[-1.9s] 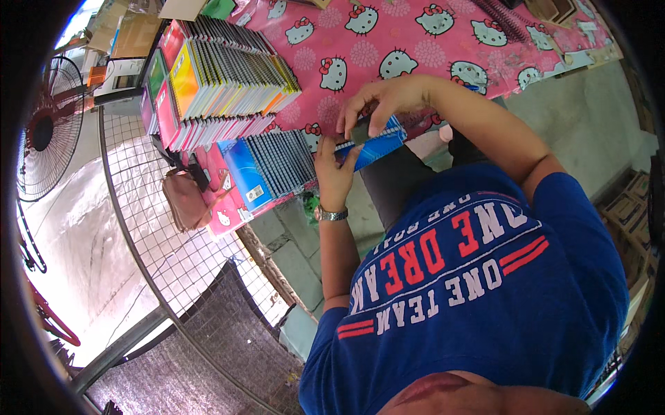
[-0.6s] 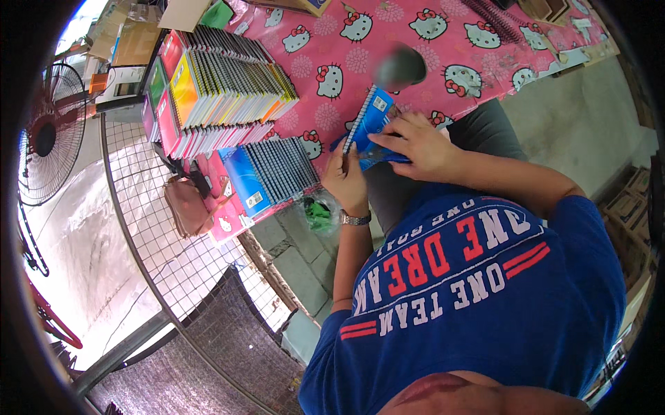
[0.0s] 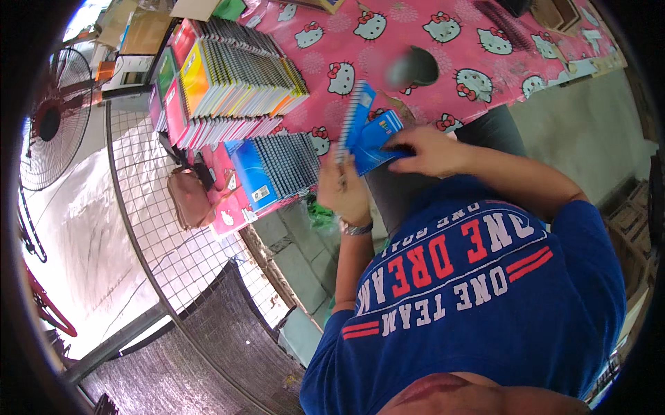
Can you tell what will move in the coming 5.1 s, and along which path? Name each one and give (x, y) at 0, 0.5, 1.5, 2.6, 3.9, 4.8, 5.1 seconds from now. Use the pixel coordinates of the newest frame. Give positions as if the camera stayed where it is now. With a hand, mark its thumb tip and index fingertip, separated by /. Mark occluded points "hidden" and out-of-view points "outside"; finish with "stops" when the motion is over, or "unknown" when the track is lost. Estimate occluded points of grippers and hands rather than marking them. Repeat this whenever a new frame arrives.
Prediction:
dark green rubber pad: (416, 67) (416, 67) (416, 67) (416, 67) (420, 61) (401, 114) (393, 123)
blue-handled pliers: (400, 150) (470, 87) stops
blue spiral notebook: (356, 119) (248, 177) stops
left hand: (341, 157)/(331, 146) (243, 208)/(234, 206) (390, 162)/(387, 147) (386, 140)/(370, 135) (379, 149)/(372, 137) (392, 149)/(375, 135) (379, 147)/(364, 134)
right hand: (402, 167)/(393, 151) (473, 56)/(475, 45) (448, 56)/(441, 38) (401, 131)/(388, 129) (400, 103)/(391, 83) (410, 132)/(391, 122) (402, 136)/(379, 129)

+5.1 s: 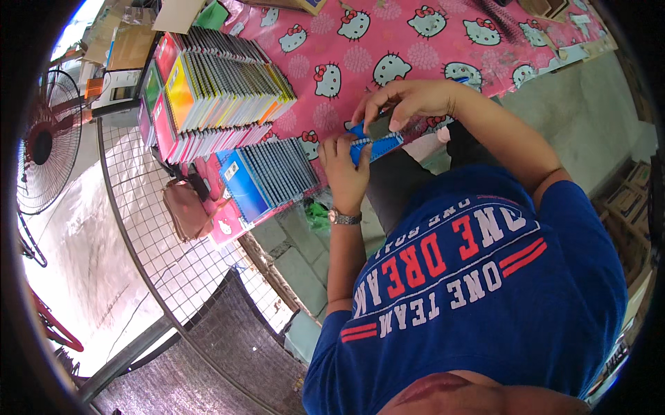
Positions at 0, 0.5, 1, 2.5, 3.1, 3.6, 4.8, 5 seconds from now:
dark green rubber pad: (380, 123) (364, 127) (351, 110) (361, 117) (396, 54) stops
blue-handled pliers: (459, 81) (459, 81) (459, 81) (459, 81) (459, 81) (386, 142) (444, 93) (449, 91)
blue spiral notebook: (375, 144) (369, 143) (367, 138) (373, 142) (362, 122) (367, 126) (252, 198) (250, 181)
black spiral coil: (390, 136) (372, 135) (369, 133) (376, 139) (353, 117) (358, 123) hidden hidden
left hand: (370, 147)/(354, 135) (350, 147)/(338, 140) (350, 143)/(339, 138) (362, 148)/(349, 141) (342, 144)/(333, 139) (347, 145)/(338, 141) (225, 167)/(222, 162) (234, 173)/(224, 162)
right hand: (391, 135)/(368, 130) (378, 136)/(354, 132) (362, 117)/(347, 108) (360, 142)/(353, 135) (424, 90)/(415, 57) (400, 150)/(388, 127) (448, 71)/(443, 56) (481, 20)/(483, 7)

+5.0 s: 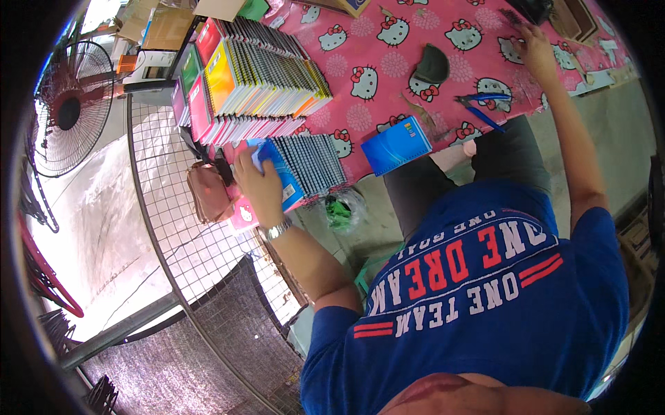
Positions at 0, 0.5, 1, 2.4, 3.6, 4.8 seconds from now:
dark green rubber pad: (432, 65) (432, 65) (432, 65) (432, 65) (432, 65) (431, 137)
blue spiral notebook: (396, 145) (396, 145) (405, 141) (414, 143) (408, 137) (404, 150)
left hand: (263, 164)/(254, 152) (270, 181)/(259, 167) (404, 163)/(395, 147) (400, 153)/(395, 139) (414, 155)/(409, 141) (417, 159)/(402, 144)
right hand: (514, 38)/(516, 25) (528, 25)/(524, 15) (467, 66)/(458, 52) (428, 137)/(415, 130) (425, 154)/(412, 130) (439, 152)/(416, 141)

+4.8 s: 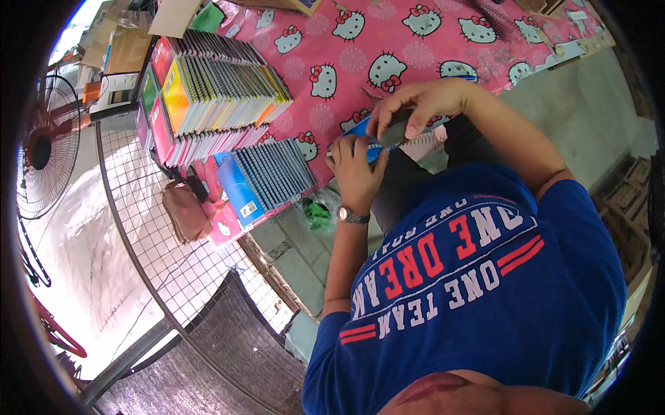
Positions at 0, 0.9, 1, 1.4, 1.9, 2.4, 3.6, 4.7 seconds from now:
dark green rubber pad: (395, 128) (357, 107) (370, 83) (388, 69) (378, 83) (358, 134) (394, 70) (392, 67)
blue-handled pliers: (464, 79) (464, 79) (464, 79) (464, 79) (464, 79) (464, 79) (464, 79) (366, 167)
blue spiral notebook: (368, 145) (370, 139) (370, 137) (364, 142) (371, 139) (373, 146) (360, 131) (356, 127)
black spiral coil: (407, 141) (395, 129) (394, 127) (362, 134) (397, 130) (396, 141) (351, 126) (344, 127)
left hand: (386, 152)/(368, 138) (356, 146)/(345, 140) (357, 146)/(347, 139) (357, 145)/(348, 140) (359, 149)/(350, 142) (362, 154)/(350, 143) (342, 150)/(333, 144) (335, 159)/(331, 149)
right hand: (406, 142)/(382, 134) (368, 119)/(355, 107) (370, 102)/(362, 86) (367, 140)/(365, 125) (378, 109)/(372, 95) (375, 146)/(362, 138) (403, 87)/(392, 54) (363, 178)/(357, 166)

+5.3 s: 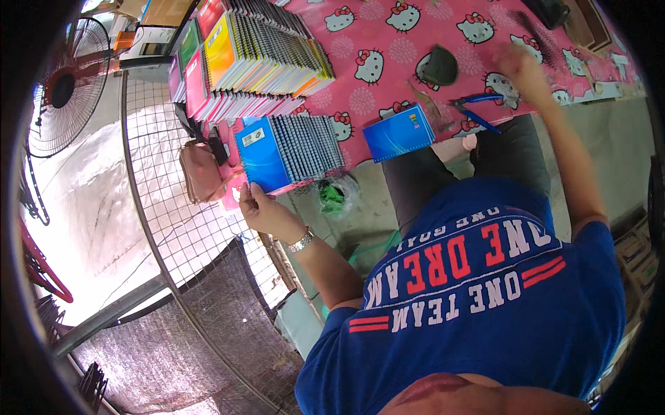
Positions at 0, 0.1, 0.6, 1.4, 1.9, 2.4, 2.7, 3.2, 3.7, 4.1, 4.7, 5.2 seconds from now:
dark green rubber pad: (439, 66) (439, 66) (439, 66) (439, 66) (439, 66) (439, 66) (436, 69) (424, 116) (417, 123) (416, 118) (411, 110) (406, 108)
blue spiral notebook: (398, 134) (398, 134) (398, 134) (402, 128) (407, 129) (404, 123) (409, 126) (404, 136) (399, 139) (405, 137) stops
black spiral coil: hidden hidden hidden (443, 115) (433, 131) (426, 134) (443, 136) (441, 139) (439, 136) (437, 134) (428, 139) (422, 136)
left hand: (252, 186)/(245, 183) (254, 184)/(247, 182) (383, 156)/(376, 145) (393, 148)/(397, 134) (402, 139)/(400, 129) (413, 140)/(409, 128) (414, 143)/(407, 130) (411, 146)/(396, 132) (393, 142)/(378, 131) (398, 140)/(387, 129) stops
right hand: (501, 63)/(499, 50) (524, 35)/(527, 26) (530, 30)/(529, 18) (443, 115)/(429, 100) (436, 131)/(416, 122) (428, 143)/(418, 122) (429, 92)/(426, 72) (431, 133)/(413, 126) (425, 135)/(404, 124) (421, 130)/(400, 121) (413, 133)/(396, 122) (411, 134)/(394, 124)

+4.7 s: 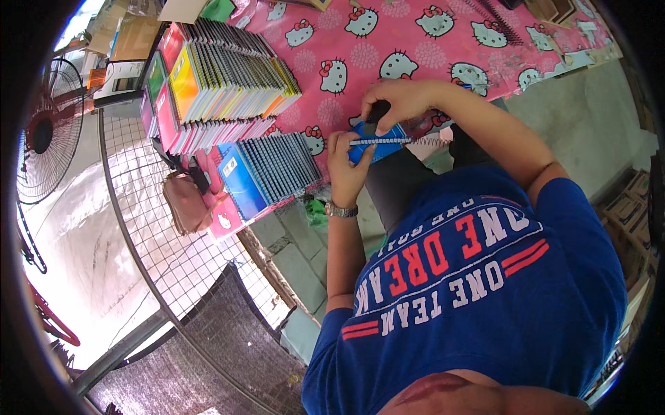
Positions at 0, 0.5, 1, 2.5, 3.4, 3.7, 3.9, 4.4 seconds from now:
dark green rubber pad: (375, 117) (369, 116) (404, 56) stops
blue-handled pliers: hidden hidden hidden (424, 101) (443, 91) stops
blue spiral notebook: (378, 143) (377, 142) (367, 125) (350, 120) (360, 118) (359, 117) (359, 116) (341, 112)
black spiral coil: (400, 141) (393, 140) (357, 121) (327, 118) (336, 119) (333, 118) (332, 118) (312, 118)
left hand: (372, 148)/(357, 137) (369, 147)/(354, 136) (346, 143)/(340, 137) (331, 144)/(335, 148) (342, 150)/(345, 154) (341, 150)/(343, 152) (341, 149)/(344, 150) (326, 156)/(323, 154)
right hand: (382, 138)/(365, 130) (380, 140)/(363, 133) (427, 97)/(419, 64) (417, 118)/(409, 89) (374, 120)/(360, 80) (374, 125)/(356, 75) (373, 119)/(366, 57) (369, 69)/(367, 90)

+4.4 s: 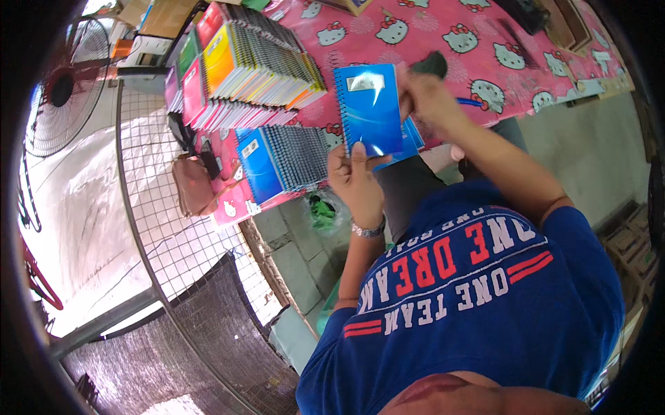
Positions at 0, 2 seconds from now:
blue spiral notebook: (369, 110) (378, 148)
black spiral coil: (341, 111) (363, 179)
left hand: (349, 148)/(346, 147) (322, 138)/(325, 145)
right hand: (399, 74)/(394, 93) (366, 127)/(347, 116)

